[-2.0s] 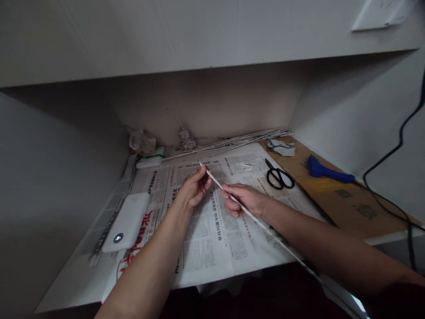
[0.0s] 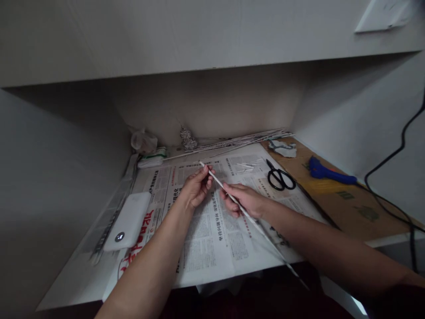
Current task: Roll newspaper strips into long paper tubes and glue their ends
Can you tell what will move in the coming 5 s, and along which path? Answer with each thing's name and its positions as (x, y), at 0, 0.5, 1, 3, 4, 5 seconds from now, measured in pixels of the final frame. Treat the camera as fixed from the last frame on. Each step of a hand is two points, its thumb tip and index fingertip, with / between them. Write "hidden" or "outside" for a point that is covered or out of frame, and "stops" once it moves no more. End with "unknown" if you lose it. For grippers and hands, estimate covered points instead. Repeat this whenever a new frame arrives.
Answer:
long rolled paper tube: (254, 222) (251, 222) (265, 219) hidden hidden hidden
left hand: (209, 168)/(211, 168) (204, 167)/(206, 166) (186, 165)/(193, 164) unknown
right hand: (224, 185)/(226, 198) (225, 189)/(229, 203) (245, 169)/(247, 178) (227, 174)/(227, 177) (226, 174)/(226, 177) (222, 182)/(221, 164)

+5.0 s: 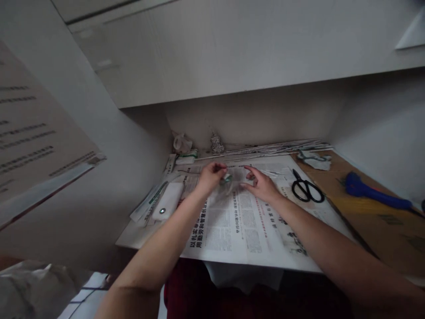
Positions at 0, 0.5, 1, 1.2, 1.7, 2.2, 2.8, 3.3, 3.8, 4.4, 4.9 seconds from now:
newspaper strip with green leaf print: (226, 180) (241, 180) (238, 174) (237, 169) (236, 161) (235, 167) (243, 224) (253, 231) (259, 229) (263, 229) (256, 234)
left hand: (227, 169)/(224, 167) (236, 177)/(238, 168) (214, 175)/(211, 167) (204, 171)/(203, 167) (177, 144)/(177, 140) (195, 179)/(193, 179) (215, 301)/(215, 303) unknown
right hand: (244, 184)/(244, 168) (247, 181)/(245, 183) (250, 175)/(251, 180) (253, 172)/(253, 176) (256, 169)/(254, 172) (264, 163)/(261, 167) (265, 164)/(258, 167) (263, 164)/(258, 169) (260, 166)/(255, 172) (253, 171)/(255, 182) (252, 170)/(249, 182)

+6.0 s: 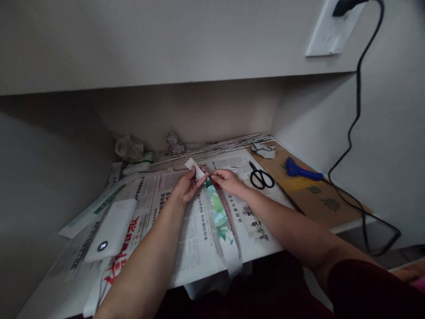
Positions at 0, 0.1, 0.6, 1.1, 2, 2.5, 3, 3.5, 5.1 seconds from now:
newspaper strip with green leaf print: (224, 229) (225, 228) (227, 228) (230, 236) stops
crumpled white-grey wipe: (264, 151) (264, 151) (264, 151) (263, 150) (261, 149) (266, 141) (271, 147) (276, 153) hidden
left hand: (194, 168)/(199, 166) (195, 169)/(201, 167) (202, 170)/(207, 168) (209, 172)/(215, 172) (215, 174)/(220, 175) stops
right hand: (210, 177)/(212, 181) (210, 178)/(211, 181) (217, 169)/(219, 177) unknown

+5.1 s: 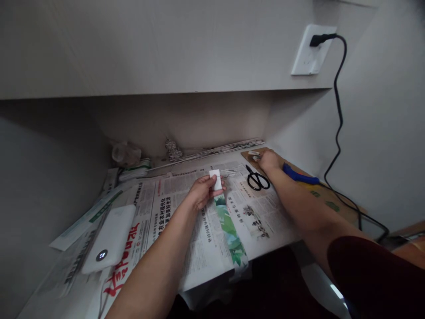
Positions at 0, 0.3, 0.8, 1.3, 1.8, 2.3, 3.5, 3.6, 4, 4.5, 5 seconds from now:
left hand: (217, 177)/(222, 178) (218, 177)/(222, 178) (224, 178)/(227, 182) (224, 177)/(227, 182) (225, 178)/(227, 184) (226, 178)/(227, 184) (230, 183)/(229, 187) stops

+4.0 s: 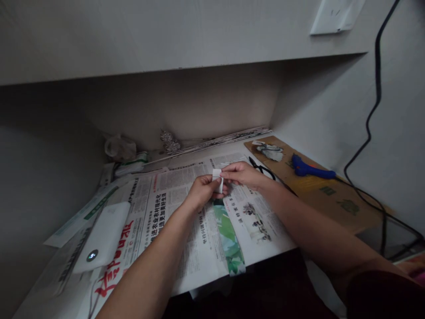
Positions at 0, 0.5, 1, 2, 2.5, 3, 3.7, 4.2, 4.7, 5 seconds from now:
left hand: (225, 178)/(227, 181) (223, 177)/(226, 181) (224, 178)/(227, 181) (225, 178)/(229, 182) (225, 178)/(228, 181) (226, 180)/(228, 182) (228, 182)/(223, 180) (225, 178)/(224, 180) (230, 184)/(228, 183) (232, 184)/(229, 185)

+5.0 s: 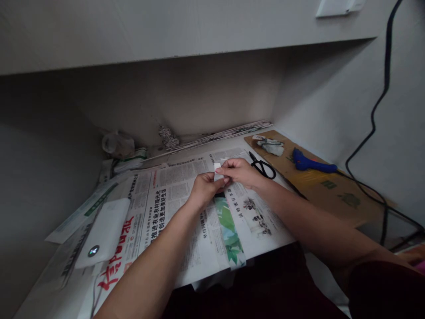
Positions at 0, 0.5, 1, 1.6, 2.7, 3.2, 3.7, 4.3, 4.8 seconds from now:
left hand: (232, 179)/(229, 180) (229, 175)/(230, 178) (233, 179)/(232, 180) (230, 175)/(233, 179) (235, 178)/(235, 182) (236, 179)/(238, 184) (237, 181)/(238, 186) stops

